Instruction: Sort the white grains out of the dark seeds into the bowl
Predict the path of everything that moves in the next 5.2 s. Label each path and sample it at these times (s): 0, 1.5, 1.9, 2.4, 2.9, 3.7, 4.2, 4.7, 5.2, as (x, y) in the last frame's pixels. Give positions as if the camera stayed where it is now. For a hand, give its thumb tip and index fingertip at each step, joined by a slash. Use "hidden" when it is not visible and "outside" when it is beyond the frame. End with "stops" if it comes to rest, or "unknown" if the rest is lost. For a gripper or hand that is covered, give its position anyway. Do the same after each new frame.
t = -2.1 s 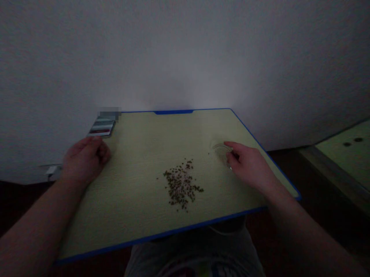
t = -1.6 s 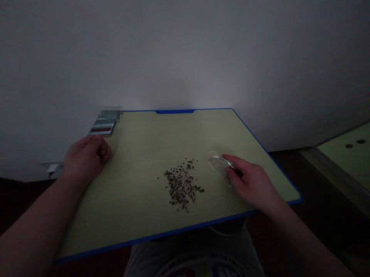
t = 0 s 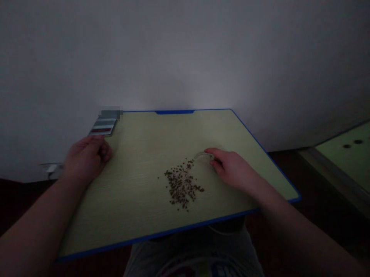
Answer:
small clear plastic bowl: (204, 161) (214, 165) (210, 175) (211, 171) (203, 174) (207, 186) (210, 194) stops
right hand: (213, 160)/(204, 152) (224, 167)/(214, 157) (222, 175)/(210, 168) (219, 175)/(209, 163) (217, 175)/(204, 166) (224, 188)/(208, 178) (229, 196)/(210, 188) (228, 196)/(207, 190) (229, 196)/(209, 190)

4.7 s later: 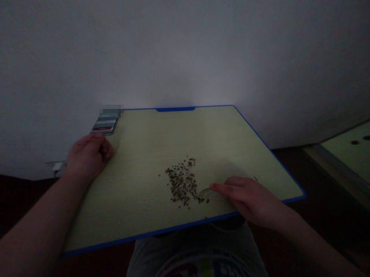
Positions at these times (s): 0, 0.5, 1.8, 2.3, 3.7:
small clear plastic bowl: (209, 194) (211, 195) (212, 196) (206, 181) (226, 167)
right hand: (230, 194)/(209, 188) (232, 194)/(211, 188) (233, 202)/(215, 193) (230, 190)/(211, 179) (243, 178)/(229, 165)

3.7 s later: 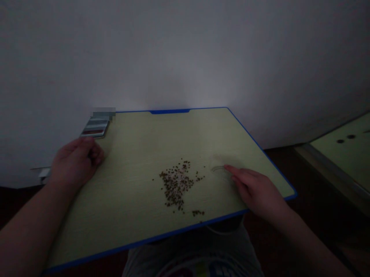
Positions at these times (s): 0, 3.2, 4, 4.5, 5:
small clear plastic bowl: (220, 169) (213, 157) (213, 154) (222, 155) (212, 161)
right hand: (237, 179)/(223, 167) (218, 165)/(211, 152) (222, 150)/(213, 152) (230, 158)/(223, 152) (219, 165)/(213, 159)

